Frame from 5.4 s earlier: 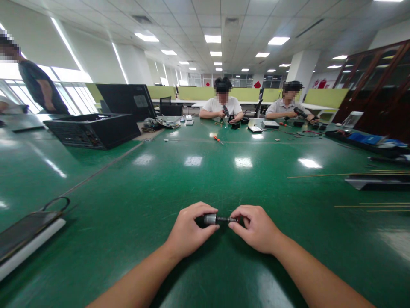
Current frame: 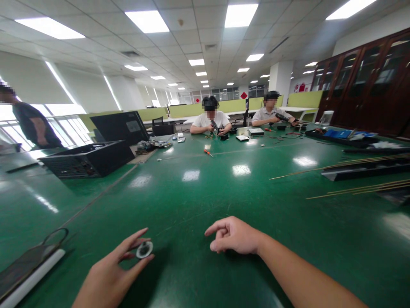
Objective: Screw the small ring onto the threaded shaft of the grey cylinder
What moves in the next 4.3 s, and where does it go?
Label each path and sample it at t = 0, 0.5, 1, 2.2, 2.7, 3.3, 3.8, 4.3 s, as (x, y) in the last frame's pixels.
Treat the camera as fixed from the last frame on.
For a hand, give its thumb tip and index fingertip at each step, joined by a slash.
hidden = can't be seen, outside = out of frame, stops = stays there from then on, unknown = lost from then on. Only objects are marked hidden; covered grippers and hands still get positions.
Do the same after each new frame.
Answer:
right hand: (210, 252)/(205, 237) (219, 242)/(212, 228) (217, 246)/(215, 226) (218, 242)/(212, 234) (216, 238)/(214, 237) stops

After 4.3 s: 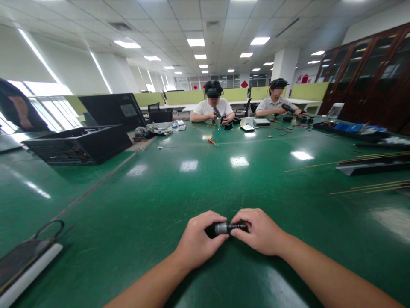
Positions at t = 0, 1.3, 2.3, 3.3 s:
left hand: (226, 235)/(228, 224) (224, 233)/(226, 221) (221, 231)/(223, 218) (221, 230)/(221, 217)
right hand: (234, 232)/(232, 230) (236, 229)/(234, 226) (237, 225)/(236, 223) (240, 222)/(239, 219)

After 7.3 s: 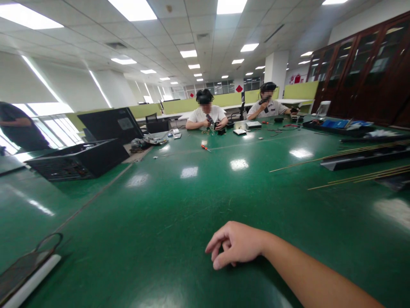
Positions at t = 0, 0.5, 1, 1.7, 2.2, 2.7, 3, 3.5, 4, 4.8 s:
grey cylinder with threaded shaft: hidden hidden (167, 249) (207, 233) stops
right hand: (213, 277)/(204, 258) (212, 278)/(205, 258) (217, 253)/(208, 228) (222, 240)/(215, 226) (220, 239)/(215, 236) (219, 242)/(216, 238) (218, 239)/(215, 238) (219, 239)/(217, 239) (219, 240)/(217, 240) (221, 238)/(220, 238)

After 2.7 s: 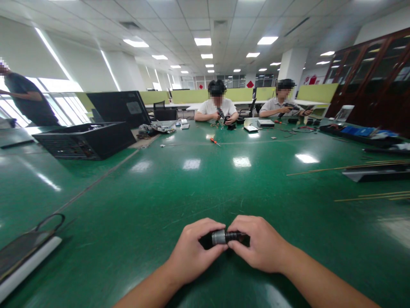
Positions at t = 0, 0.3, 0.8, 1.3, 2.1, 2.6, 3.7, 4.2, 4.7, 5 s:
left hand: (225, 245)/(228, 232) (224, 244)/(227, 231) (224, 246)/(228, 232) (225, 247)/(229, 231) (223, 245)/(226, 230) (222, 243)/(225, 228) (218, 238)/(221, 224) stops
right hand: (232, 245)/(228, 240) (232, 242)/(228, 240) (233, 242)/(230, 242) (233, 243)/(230, 242) (235, 241)/(233, 240) (233, 239)/(231, 238) (234, 234)/(231, 234) stops

